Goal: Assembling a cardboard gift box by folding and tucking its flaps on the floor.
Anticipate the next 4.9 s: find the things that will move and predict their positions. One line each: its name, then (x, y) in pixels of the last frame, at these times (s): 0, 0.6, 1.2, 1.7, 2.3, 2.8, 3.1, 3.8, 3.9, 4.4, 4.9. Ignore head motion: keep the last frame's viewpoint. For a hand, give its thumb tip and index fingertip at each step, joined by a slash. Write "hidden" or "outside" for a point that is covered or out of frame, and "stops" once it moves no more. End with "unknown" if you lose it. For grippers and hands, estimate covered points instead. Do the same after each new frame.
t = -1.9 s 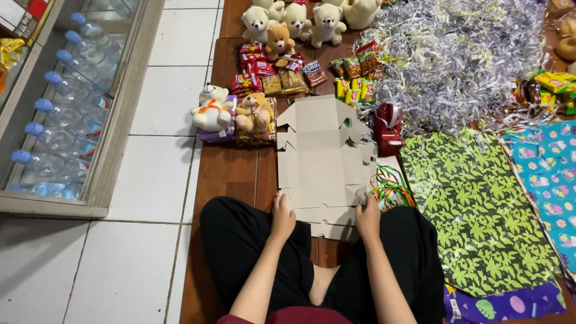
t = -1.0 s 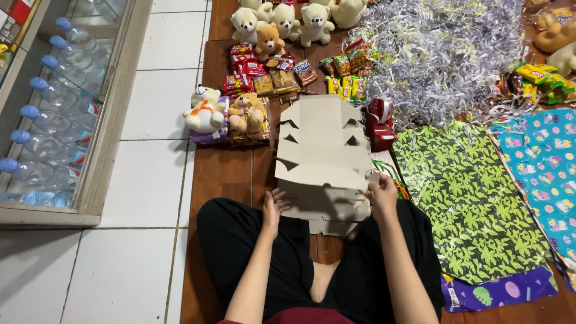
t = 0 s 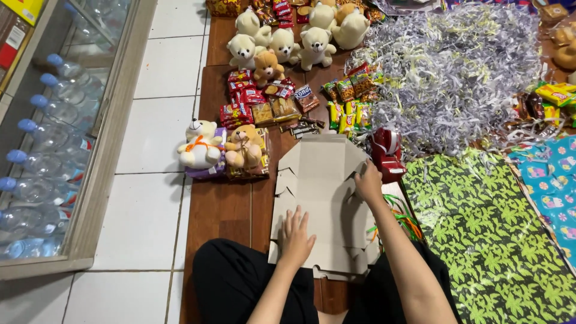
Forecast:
left hand: (315, 235)/(307, 213) (332, 237)/(317, 200) (334, 239)/(315, 202) (316, 210)/(318, 190) (316, 175)/(317, 152) (332, 185)/(329, 164) (335, 185)/(330, 164) (326, 210)/(323, 194) (325, 218)/(325, 204) (293, 246)/(295, 233) (283, 253)/(274, 235)
right hand: (358, 174)/(368, 159) (348, 169)/(351, 159) (334, 181)/(333, 182) (345, 180)/(338, 186) (353, 157)/(352, 141) (362, 158)/(357, 153) (360, 164)/(350, 151) (345, 166)/(353, 154) (348, 169)/(354, 153) (357, 242)/(354, 230) (363, 255)/(371, 239)

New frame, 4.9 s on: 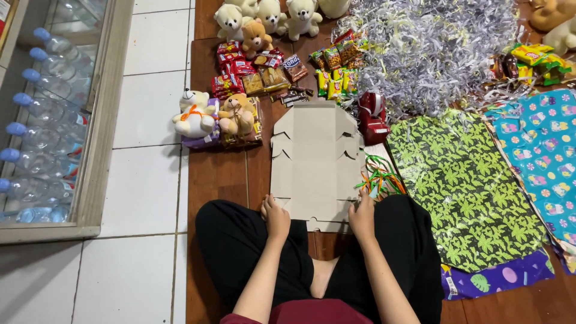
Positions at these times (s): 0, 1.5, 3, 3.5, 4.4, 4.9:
left hand: (280, 210)/(271, 195) (305, 227)/(305, 207) (316, 219)/(317, 218) (313, 217)/(314, 218) (297, 225)/(293, 207) (298, 220)/(295, 205)
right hand: (353, 204)/(360, 190) (353, 211)/(354, 194) (326, 211)/(336, 206) (330, 218)/(334, 208) (336, 204)/(341, 197) (345, 213)/(348, 207)

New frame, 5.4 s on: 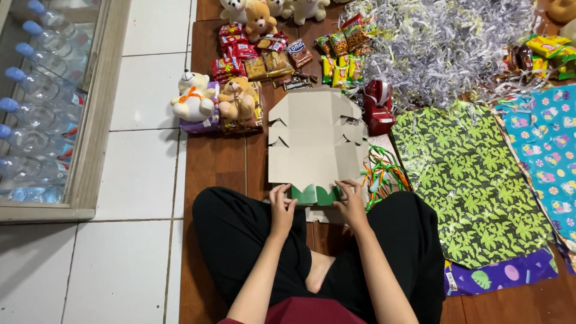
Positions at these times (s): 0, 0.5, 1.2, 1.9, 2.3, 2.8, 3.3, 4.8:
green-printed cardboard gift box blank: (316, 147) (321, 151) (317, 156) (315, 161) (314, 161) (313, 161) (313, 160) (319, 158)
left hand: (295, 200)/(289, 186) (303, 206)/(305, 177) (298, 200)/(305, 194) (306, 218)/(329, 202) (314, 210)/(309, 192) (314, 211)/(308, 191) (313, 210)/(309, 190) (329, 195)/(305, 178)
right hand: (334, 203)/(336, 182) (341, 203)/(346, 177) (347, 199)/(350, 195) (323, 214)/(319, 190) (328, 207)/(327, 189) (330, 202)/(328, 188) (330, 201)/(328, 188) (328, 183)/(334, 158)

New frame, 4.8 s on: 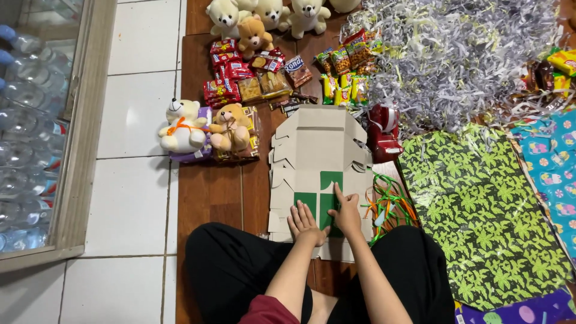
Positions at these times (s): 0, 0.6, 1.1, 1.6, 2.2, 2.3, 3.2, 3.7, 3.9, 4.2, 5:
left hand: (330, 226)/(305, 206) (331, 226)/(305, 206) (330, 228)/(305, 206) (317, 232)/(302, 203) (283, 191)/(269, 176) (294, 194)/(277, 176) (305, 195)/(301, 178) stops
right hand: (329, 212)/(335, 185) (328, 216)/(336, 170) (312, 196)/(332, 178) (307, 190)/(329, 171) (306, 191)/(327, 171) (307, 190)/(327, 171) (316, 186)/(328, 169) (316, 186)/(329, 170) (315, 188)/(329, 172) (335, 171)/(334, 168) (351, 159)/(349, 152)

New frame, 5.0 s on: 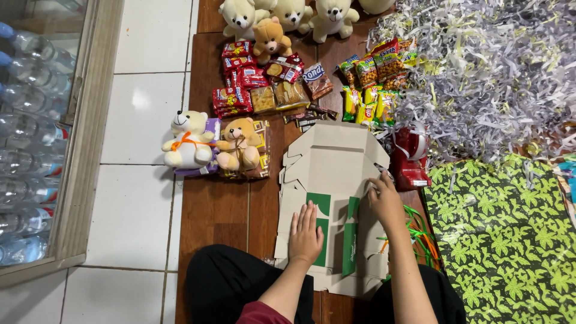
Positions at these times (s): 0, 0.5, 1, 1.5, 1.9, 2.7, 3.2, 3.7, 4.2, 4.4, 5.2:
left hand: (320, 228)/(315, 206) (320, 229)/(315, 206) (320, 229)/(316, 206) (319, 228)/(317, 208) (317, 228)/(316, 208) (295, 183)/(291, 161) (337, 195)/(325, 175) (334, 185)/(325, 173) (306, 206)/(305, 189) (316, 209)/(307, 188) (316, 196)/(307, 168)
right hand: (371, 190)/(369, 182) (369, 185)/(361, 165) (345, 186)/(352, 169) (337, 197)/(350, 181) (320, 220)/(336, 203) (322, 218)/(336, 200) (323, 220)/(336, 201) (322, 219)/(335, 202) (355, 210)/(377, 186) (352, 212)/(372, 188) (363, 205)/(385, 178)

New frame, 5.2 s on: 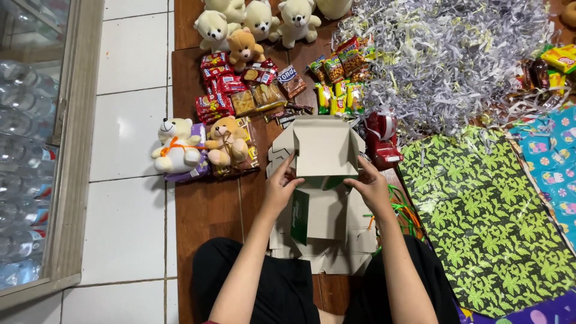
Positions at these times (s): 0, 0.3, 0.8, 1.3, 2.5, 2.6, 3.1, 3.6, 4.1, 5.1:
green-printed cardboard gift box blank: (322, 184) (322, 196) (319, 211) (317, 216) (320, 222) (319, 223) (322, 222) (321, 213) (321, 214) (317, 208)
left hand: (301, 180)/(290, 154) (300, 179)/(300, 166) (294, 174)/(289, 164) (314, 191)/(308, 173) (294, 222)/(293, 203) (291, 235)/(291, 220) (309, 256)/(295, 220) (302, 233)/(304, 223) (296, 240)/(300, 235) (308, 238)/(303, 230)
right hand: (345, 182)/(361, 155) (343, 180)/(347, 167) (338, 173)/(346, 164) (316, 190)/(318, 172) (353, 208)/(349, 193) (361, 231)/(354, 217) (344, 257)/(343, 228) (344, 256)/(347, 224) (353, 238)/(351, 235) (333, 228)/(334, 215)

